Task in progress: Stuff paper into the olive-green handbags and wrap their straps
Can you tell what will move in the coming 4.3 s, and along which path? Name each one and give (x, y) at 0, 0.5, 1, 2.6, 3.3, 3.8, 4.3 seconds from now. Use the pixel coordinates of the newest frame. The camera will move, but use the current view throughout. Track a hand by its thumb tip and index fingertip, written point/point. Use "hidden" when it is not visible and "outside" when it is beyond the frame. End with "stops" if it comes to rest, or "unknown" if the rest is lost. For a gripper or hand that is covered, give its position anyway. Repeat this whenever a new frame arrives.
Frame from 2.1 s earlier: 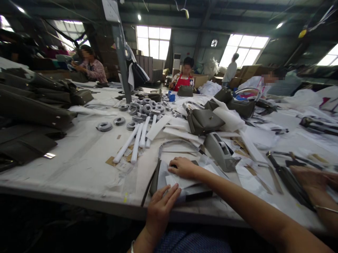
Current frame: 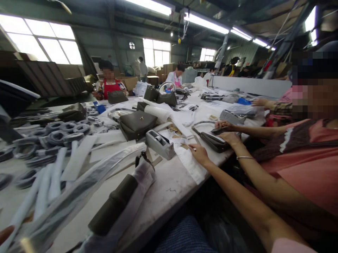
olive-green handbag with wrapped strap: hidden hidden hidden (157, 170) (138, 193) outside outside
brown cardboard strip: hidden hidden (137, 196) hidden hidden (138, 215) (133, 215)
small white wrapping piece: hidden hidden hidden (33, 175) (51, 179) (60, 201) (97, 196)

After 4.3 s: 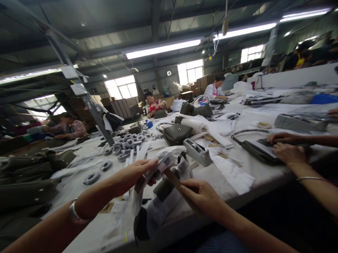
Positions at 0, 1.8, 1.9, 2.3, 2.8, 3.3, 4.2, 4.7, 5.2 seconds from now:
olive-green handbag with wrapped strap: (161, 197) (151, 204) (149, 204) (151, 202) (154, 201) (155, 202) (159, 193) (162, 184) (163, 185)
brown cardboard strip: (178, 185) hidden (153, 168) (153, 165) (154, 166) hidden hidden hidden hidden
small white wrapping piece: (162, 165) (154, 166) (153, 166) (153, 169) (154, 165) (154, 168) (154, 170) (152, 170) (152, 170)
left hand: (158, 161)/(160, 173) (151, 165)/(138, 150) (152, 166)/(148, 151) (156, 169)/(156, 165) (153, 170)/(155, 173) (147, 173)/(151, 163) (153, 179)/(150, 163) (151, 177)/(146, 163) (151, 177)/(145, 164)

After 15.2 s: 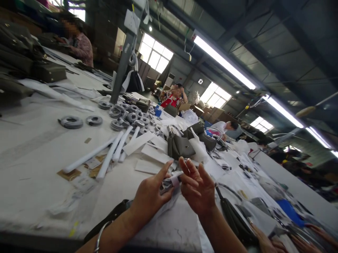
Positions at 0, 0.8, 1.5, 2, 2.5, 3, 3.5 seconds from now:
olive-green handbag with wrapped strap: (148, 209) (152, 212) (155, 207) (156, 203) (161, 202) (168, 199) (167, 196)
small white wrapping piece: (175, 181) (172, 180) (173, 178) (172, 177) (173, 180) (174, 188) (174, 188)
left hand: (170, 188)/(171, 161) (172, 185)/(176, 176) (170, 184)/(173, 173) (168, 182)/(171, 171) (173, 186)/(171, 175) (178, 195)/(174, 182) (176, 195)/(176, 184)
right hand: (200, 164)/(188, 162) (185, 183)/(178, 181) (191, 191)/(185, 192) (183, 201)/(177, 206) (180, 202)/(173, 209) (173, 193)/(169, 194) (170, 187)/(167, 190)

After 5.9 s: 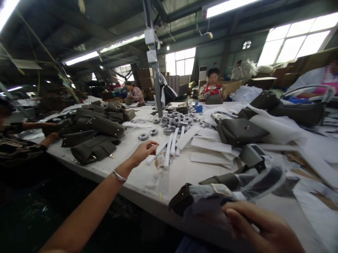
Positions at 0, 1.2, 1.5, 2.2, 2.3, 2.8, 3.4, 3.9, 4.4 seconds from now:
small clear plastic film: hidden (220, 166) (226, 172) (249, 166) (243, 184) (218, 189) (215, 182) (208, 189) (206, 188)
left hand: (158, 146)/(159, 147) (219, 161)/(214, 159) (213, 141)/(212, 148) (255, 153)/(250, 153) (242, 164)/(239, 163) (206, 187)/(209, 187) (211, 186)/(206, 185) (195, 175)/(193, 176) (197, 175)/(204, 174)

